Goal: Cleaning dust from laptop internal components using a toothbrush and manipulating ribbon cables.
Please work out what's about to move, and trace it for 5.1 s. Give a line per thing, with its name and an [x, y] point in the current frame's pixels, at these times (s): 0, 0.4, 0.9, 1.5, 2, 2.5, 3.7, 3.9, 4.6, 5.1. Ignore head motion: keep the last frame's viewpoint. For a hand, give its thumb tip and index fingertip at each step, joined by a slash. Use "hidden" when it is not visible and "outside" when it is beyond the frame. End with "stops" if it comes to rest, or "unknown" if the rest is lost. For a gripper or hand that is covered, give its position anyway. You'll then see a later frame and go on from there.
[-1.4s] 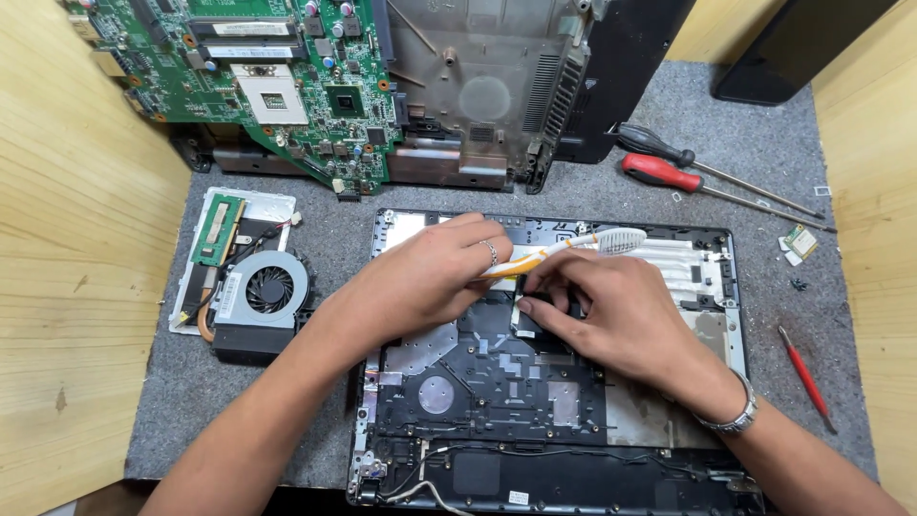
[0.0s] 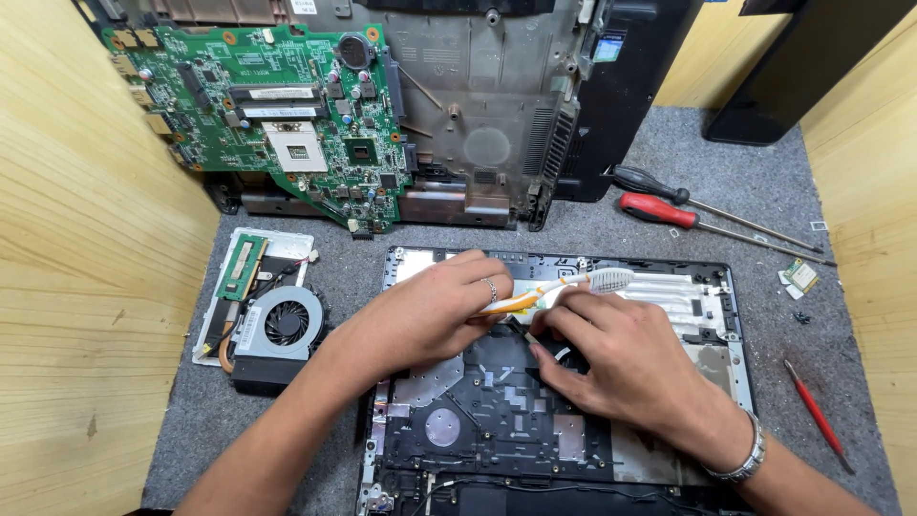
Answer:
white and orange toothbrush: [539, 294] [545, 300] [547, 312] [552, 305] [555, 310] [563, 326] [554, 294] stops
thin white ribbon cable: [527, 334] [530, 338] [547, 329] hidden hidden hidden hidden [521, 322] hidden hidden
left hand: [489, 321]/[495, 308] [484, 316]/[493, 311] [476, 322]/[507, 310] [479, 324]/[502, 310] [487, 316]/[511, 308] [508, 315]/[516, 319] [494, 319]/[502, 310] [495, 317]/[500, 308] [499, 325]/[503, 309] [506, 321]/[504, 308]
right hand: [538, 348]/[542, 327] [529, 346]/[549, 328] [546, 332]/[572, 334] [546, 344]/[549, 333] [550, 341]/[556, 329] [544, 333]/[555, 327] [545, 331]/[549, 322] [539, 333]/[541, 319] [531, 336]/[528, 317] [530, 336]/[527, 319]

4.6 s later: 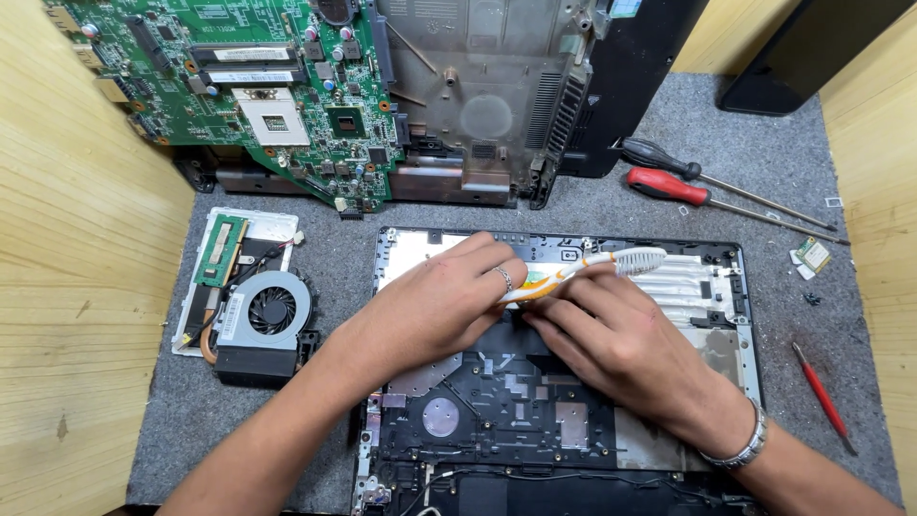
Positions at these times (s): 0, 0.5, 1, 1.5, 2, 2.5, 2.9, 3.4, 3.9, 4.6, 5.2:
white and orange toothbrush: [562, 277] [559, 271] [547, 261] [553, 260] [550, 260] [549, 263] [553, 265] [590, 368] [588, 376] [559, 409] [549, 391]
thin white ribbon cable: hidden hidden hidden hidden hidden [520, 303] [537, 320] [549, 327] [562, 335] [536, 349] [527, 319]
left hand: [500, 307]/[505, 291] [508, 303]/[506, 290] [504, 291]/[494, 290] [502, 288]/[508, 292] [500, 293]/[514, 290] [494, 292]/[515, 279] [494, 293]/[515, 277] [548, 330]/[534, 334] [552, 349]/[535, 342] [531, 343]/[499, 356] [524, 314]/[495, 332]
right hand: [536, 320]/[532, 299] [535, 319]/[531, 301] [527, 314]/[526, 306] [521, 306]/[526, 312] [518, 300]/[521, 307] [533, 303]/[528, 302] [543, 311]/[532, 310] [548, 303]/[552, 316] [568, 293]/[554, 313] [552, 280]/[557, 278] [546, 297]/[544, 290]

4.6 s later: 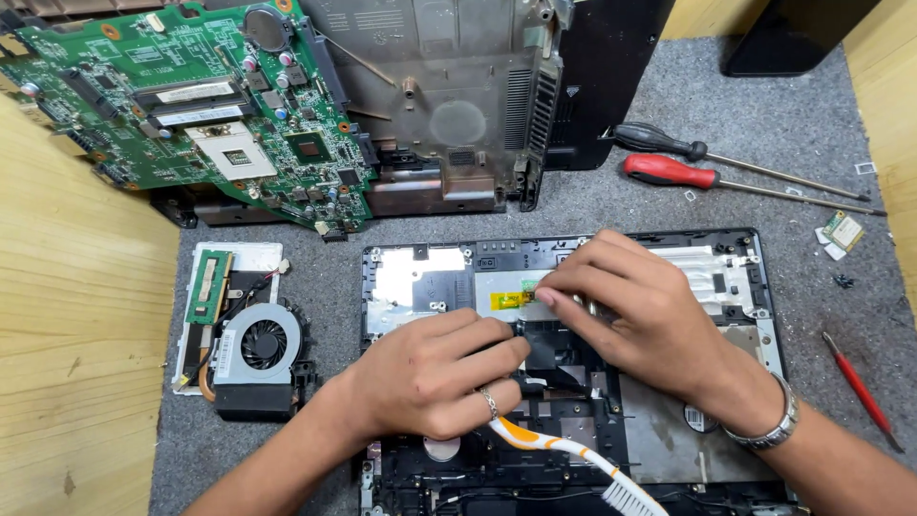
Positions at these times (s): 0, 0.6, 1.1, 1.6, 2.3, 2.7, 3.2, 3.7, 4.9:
white and orange toothbrush: [553, 443] [543, 423] [543, 413] [544, 409] [548, 407] [543, 407] [564, 405] [562, 409] [555, 427]
thin white ribbon cable: [527, 376] [516, 343] [515, 336] [514, 336] [518, 344] [520, 345] [523, 347] [523, 348] [532, 342]
left hand: [519, 374]/[489, 386] [511, 341]/[483, 359] [507, 329]/[480, 351] [511, 329]/[480, 349] [515, 333]/[487, 351] [501, 337]/[482, 354] [512, 368]/[495, 370] [509, 378]/[497, 371] [508, 384]/[486, 389]
right hand: [541, 297]/[547, 294] [536, 317]/[534, 308] [545, 309]/[523, 295] [547, 318]/[527, 310] [555, 312]/[538, 311] [552, 316]/[535, 309] [549, 321]/[530, 308] [547, 336]/[527, 316] [552, 312]/[532, 306]

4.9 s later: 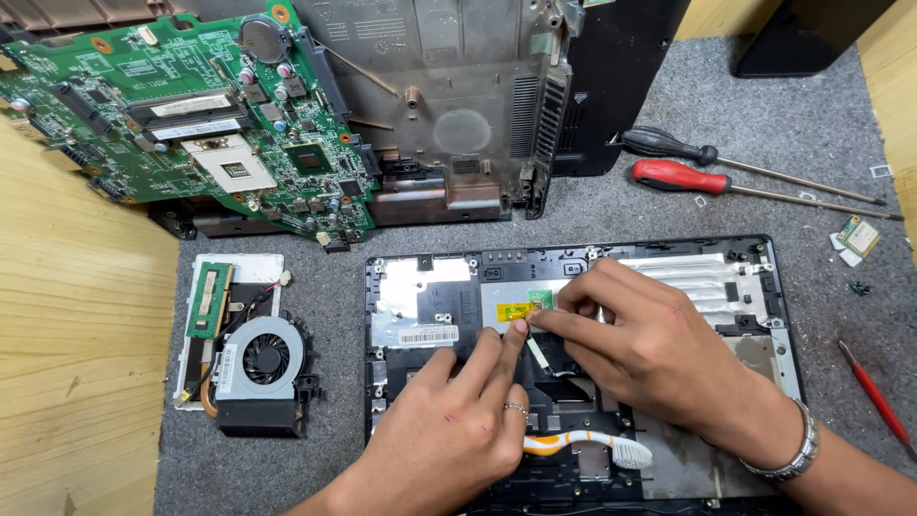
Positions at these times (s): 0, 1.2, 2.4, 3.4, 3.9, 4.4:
thin white ribbon cable: [537, 353] [513, 354] [525, 358] [512, 357] stops
left hand: [513, 396]/[490, 400] [492, 369]/[489, 382] [496, 372]/[491, 380] [495, 373]/[487, 382] [496, 376]/[491, 384] [504, 384]/[494, 396]
right hand: [557, 322]/[536, 317] [546, 343]/[507, 322] [546, 343]/[514, 323] [556, 333]/[511, 325] stops

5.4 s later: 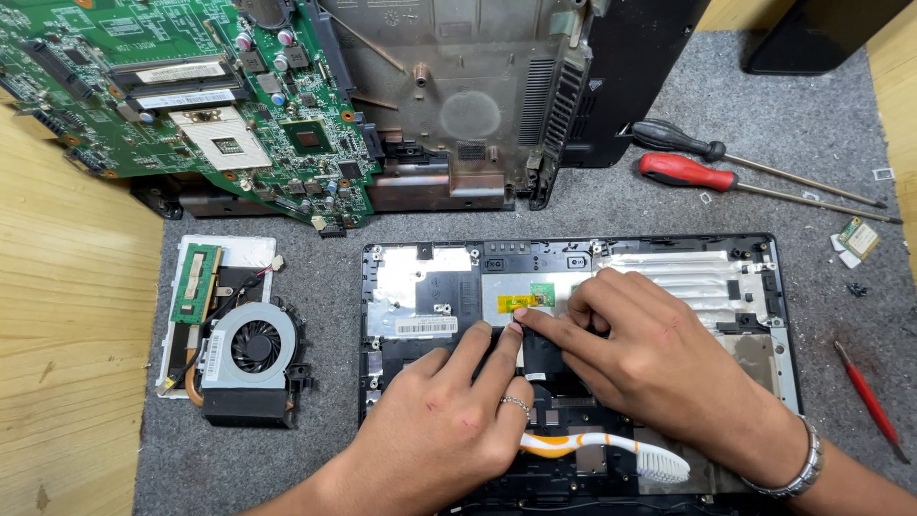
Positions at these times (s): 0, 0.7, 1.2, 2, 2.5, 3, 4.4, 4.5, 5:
right hand: [560, 331]/[517, 306] [556, 330]/[520, 311] [561, 330]/[525, 312] [561, 337]/[527, 313] [562, 329]/[526, 313] [557, 338]/[533, 316] [557, 338]/[524, 312] [559, 339]/[522, 310] [571, 332]/[525, 300]

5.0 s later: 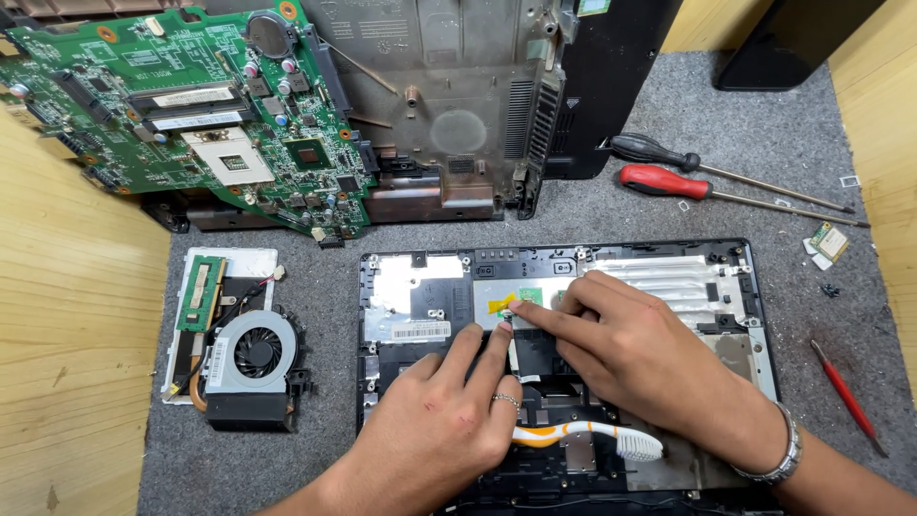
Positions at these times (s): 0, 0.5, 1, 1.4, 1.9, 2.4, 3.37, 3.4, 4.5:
right hand: [558, 334]/[513, 303] [557, 329]/[512, 304] [549, 337]/[514, 311] [548, 342]/[513, 315] [552, 325]/[531, 315] [548, 334]/[515, 311] [553, 324]/[535, 323] [553, 324]/[535, 324] [550, 336]/[523, 317]

